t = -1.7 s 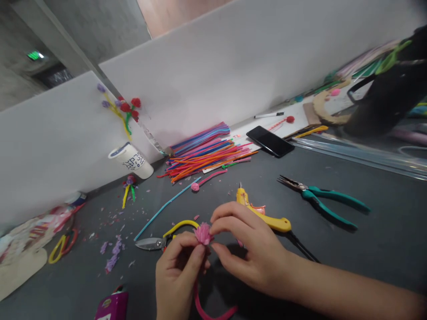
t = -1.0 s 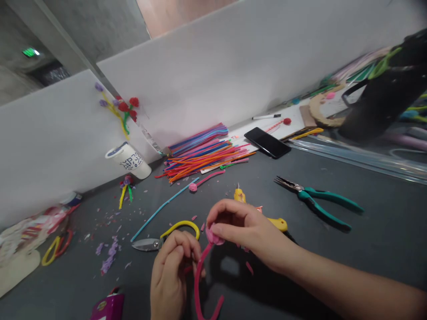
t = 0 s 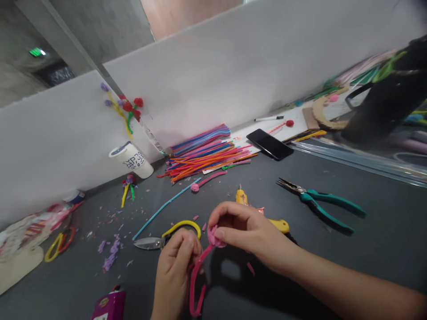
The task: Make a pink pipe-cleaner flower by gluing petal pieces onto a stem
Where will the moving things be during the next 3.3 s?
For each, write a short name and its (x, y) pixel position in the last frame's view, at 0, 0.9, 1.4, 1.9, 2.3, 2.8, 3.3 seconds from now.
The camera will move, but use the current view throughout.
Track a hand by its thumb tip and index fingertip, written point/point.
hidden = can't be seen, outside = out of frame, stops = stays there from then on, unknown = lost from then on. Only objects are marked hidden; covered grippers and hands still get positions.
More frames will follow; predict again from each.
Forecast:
pink pipe-cleaner flower with stem: (215, 238) (203, 231) (177, 238) (200, 246) (202, 245) (205, 270) (207, 274)
left hand: (193, 234)/(196, 254) (206, 245)/(205, 256) (182, 246)/(178, 245) (204, 254)/(206, 250) (204, 253)/(205, 249) (202, 276)/(206, 267) (206, 280)/(210, 267)
right hand: (211, 235)/(213, 229) (211, 245)/(207, 250) (217, 250)/(224, 269) (210, 257)/(202, 239) (218, 252)/(209, 240) (221, 256)/(213, 265) (222, 259)/(213, 269)

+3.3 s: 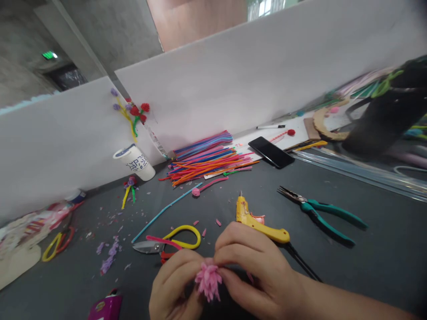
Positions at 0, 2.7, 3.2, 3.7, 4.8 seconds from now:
pink pipe-cleaner flower with stem: (208, 280) (171, 234) (170, 234) (163, 233) (188, 228)
yellow hot glue gun: (255, 224) (231, 253) hidden hidden (254, 217)
left hand: (206, 286)/(211, 273) (173, 239)/(179, 249) (173, 238)/(179, 247) (167, 236)/(172, 248) (191, 233)/(195, 241)

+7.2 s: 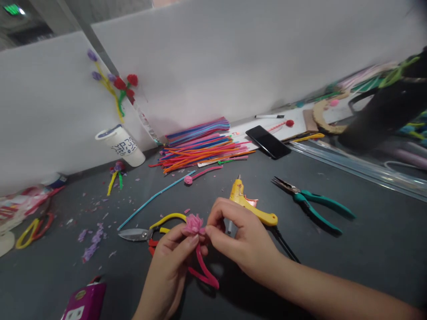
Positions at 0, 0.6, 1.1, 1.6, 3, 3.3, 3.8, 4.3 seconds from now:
pink pipe-cleaner flower with stem: (194, 228) (196, 233) (191, 239) (194, 230) (196, 233) (196, 234) (197, 234) (188, 257)
left hand: (202, 233)/(201, 229) (198, 239)/(205, 234) (193, 243)/(197, 238) (196, 238)/(198, 251) (197, 237)/(194, 254) (204, 242)/(197, 254) (202, 240)/(199, 253) (185, 262)/(191, 274)
right hand: (211, 228)/(215, 238) (211, 229)/(213, 241) (214, 234)/(211, 240) (207, 232)/(198, 236) (204, 242)/(200, 241) (204, 242)/(201, 243) (207, 239)/(202, 241) (208, 257)/(205, 263)

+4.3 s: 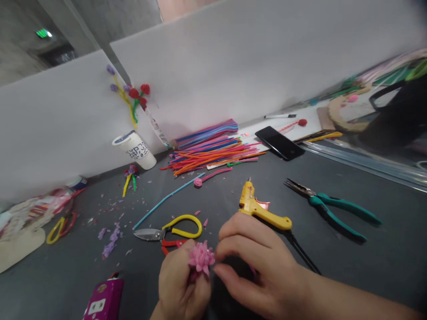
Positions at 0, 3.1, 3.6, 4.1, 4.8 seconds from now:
pink pipe-cleaner flower with stem: (201, 258) hidden (178, 214) (198, 213) (207, 209)
right hand: (221, 257)/(219, 263) (225, 284)/(220, 291) (201, 265)/(202, 270) (207, 266)/(212, 263) (228, 268)/(238, 271)

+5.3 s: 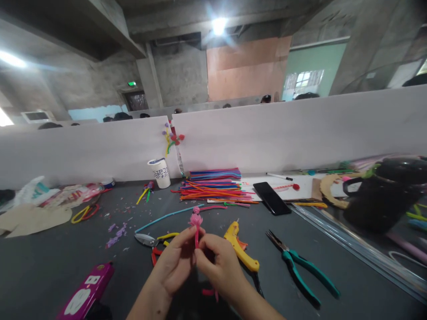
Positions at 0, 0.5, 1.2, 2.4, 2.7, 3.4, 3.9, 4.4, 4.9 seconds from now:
pink pipe-cleaner flower with stem: (196, 221) (203, 235) (201, 238) (201, 240) (200, 232) (199, 236) stops
left hand: (196, 228)/(200, 229) (200, 240)/(199, 243) (201, 241)/(198, 243) (201, 243)/(198, 243) (199, 238)/(197, 240) (200, 239)/(197, 242) (200, 238)/(196, 241) (200, 241)/(195, 242) (200, 242)/(194, 244)
right hand: (198, 251)/(203, 262) (209, 230)/(206, 232) (204, 235)/(206, 241) (201, 239)/(205, 244) (207, 230)/(207, 230) (203, 236)/(203, 238) (201, 239)/(203, 241) (199, 242)/(200, 243) (199, 242)/(201, 245)

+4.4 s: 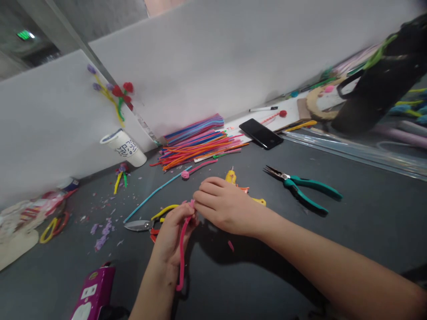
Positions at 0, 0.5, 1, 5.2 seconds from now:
pink pipe-cleaner flower with stem: (192, 206) (192, 206) (190, 200) (175, 232)
right hand: (195, 211)/(198, 211) (195, 211)/(199, 212) (200, 199)/(199, 201) (194, 233)/(177, 240)

